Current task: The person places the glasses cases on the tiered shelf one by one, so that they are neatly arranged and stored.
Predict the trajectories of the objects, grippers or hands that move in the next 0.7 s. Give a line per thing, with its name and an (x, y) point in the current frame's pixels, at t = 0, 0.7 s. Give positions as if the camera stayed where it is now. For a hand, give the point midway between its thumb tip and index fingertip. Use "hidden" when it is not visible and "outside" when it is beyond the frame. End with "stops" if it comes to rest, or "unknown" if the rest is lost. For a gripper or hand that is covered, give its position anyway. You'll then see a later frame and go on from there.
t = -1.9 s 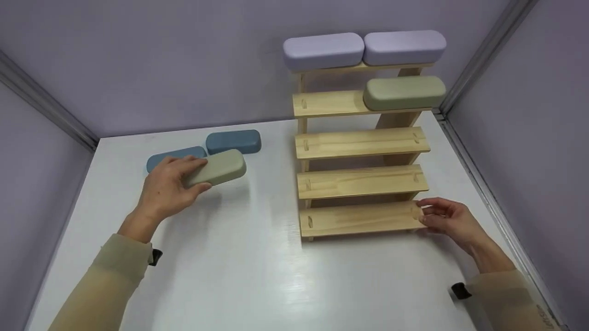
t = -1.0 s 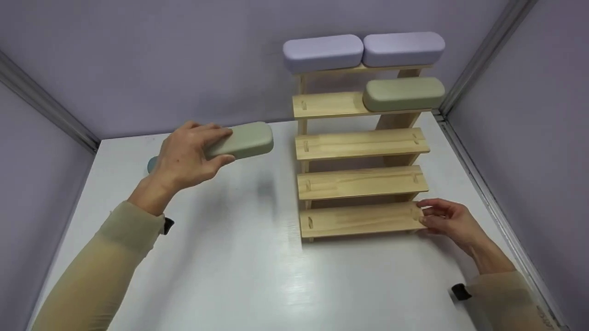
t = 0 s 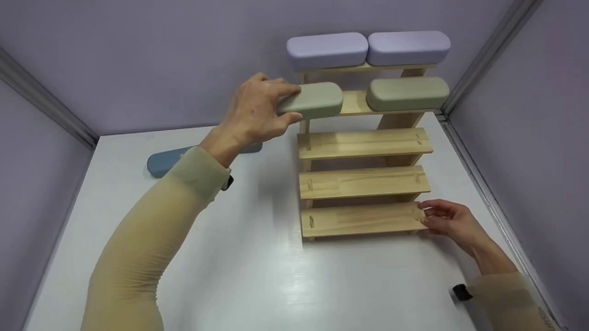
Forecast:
green glasses case: (305, 101) (335, 98)
left hand: (303, 104) (335, 100)

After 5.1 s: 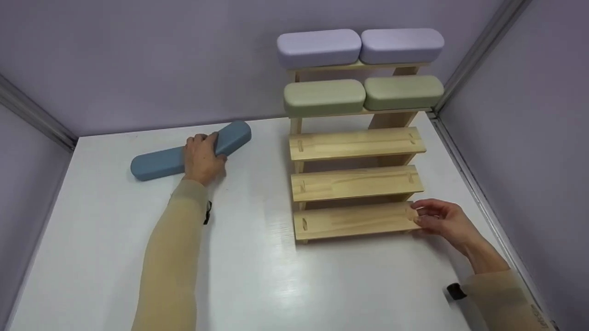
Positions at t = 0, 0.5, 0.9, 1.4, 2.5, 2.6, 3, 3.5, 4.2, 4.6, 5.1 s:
blue glasses case: (227, 141) (224, 143) (224, 150) (225, 163) (260, 153) (270, 153) (307, 149) (348, 147) (391, 144) (400, 140) (403, 136)
left hand: (223, 143) (221, 143) (219, 152) (219, 165) (253, 158) (261, 158) (298, 153) (338, 150) (383, 146) (394, 143) (395, 138)

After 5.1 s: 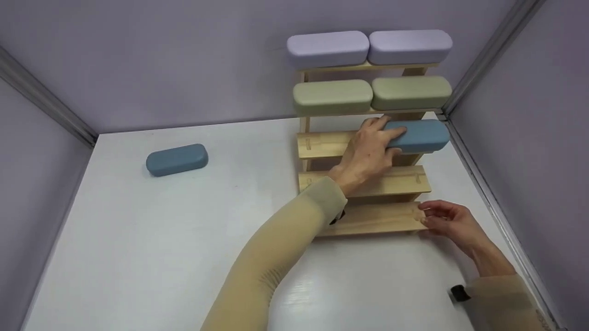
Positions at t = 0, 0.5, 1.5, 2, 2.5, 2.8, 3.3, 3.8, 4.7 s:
left hand: (402, 138) (392, 137) (297, 153) (243, 159) (193, 155) (181, 154) (179, 161) stops

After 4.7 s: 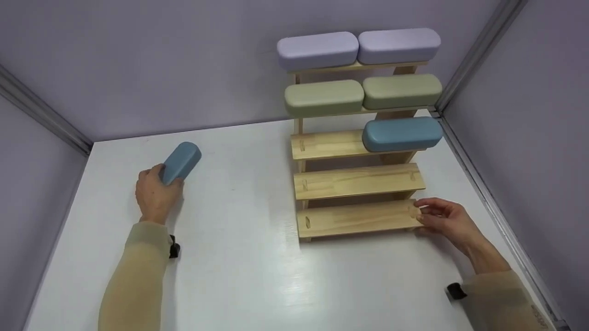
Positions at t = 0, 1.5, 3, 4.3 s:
blue glasses case: (179, 165) (199, 168) (242, 160) (325, 145)
left hand: (174, 170) (194, 173) (235, 165) (315, 146)

